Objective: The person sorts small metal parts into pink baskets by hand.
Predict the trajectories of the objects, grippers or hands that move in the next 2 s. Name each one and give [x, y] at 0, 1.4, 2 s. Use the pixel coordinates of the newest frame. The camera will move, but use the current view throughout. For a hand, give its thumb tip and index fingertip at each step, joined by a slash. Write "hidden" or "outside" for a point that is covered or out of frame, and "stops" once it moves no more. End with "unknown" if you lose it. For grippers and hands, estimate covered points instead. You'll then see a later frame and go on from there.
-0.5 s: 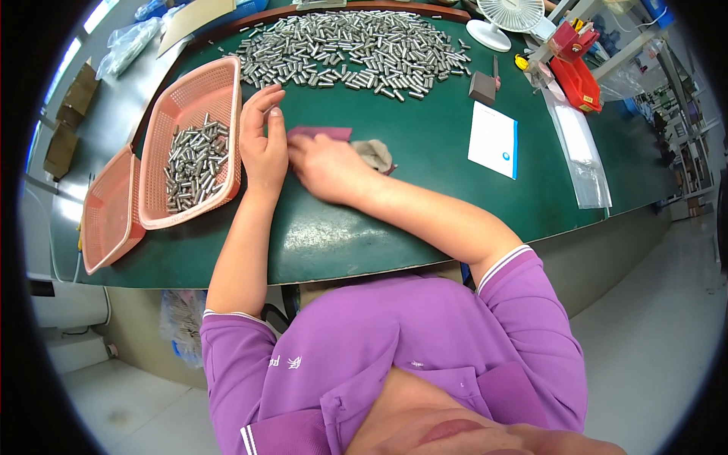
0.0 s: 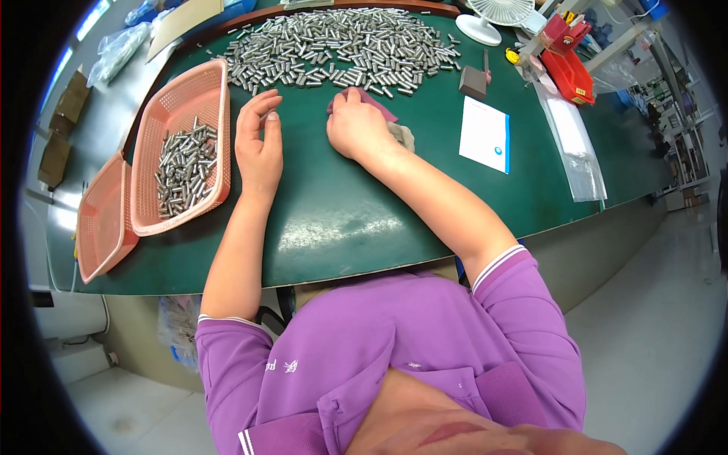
maroon and grey cloth: [383, 118] [548, 162] [548, 162]
left hand: [272, 114]/[278, 101] [306, 116]/[291, 98] [289, 35]/[257, 31]
right hand: [338, 116]/[346, 105] [505, 115]/[518, 94] [384, 40]/[400, 24]

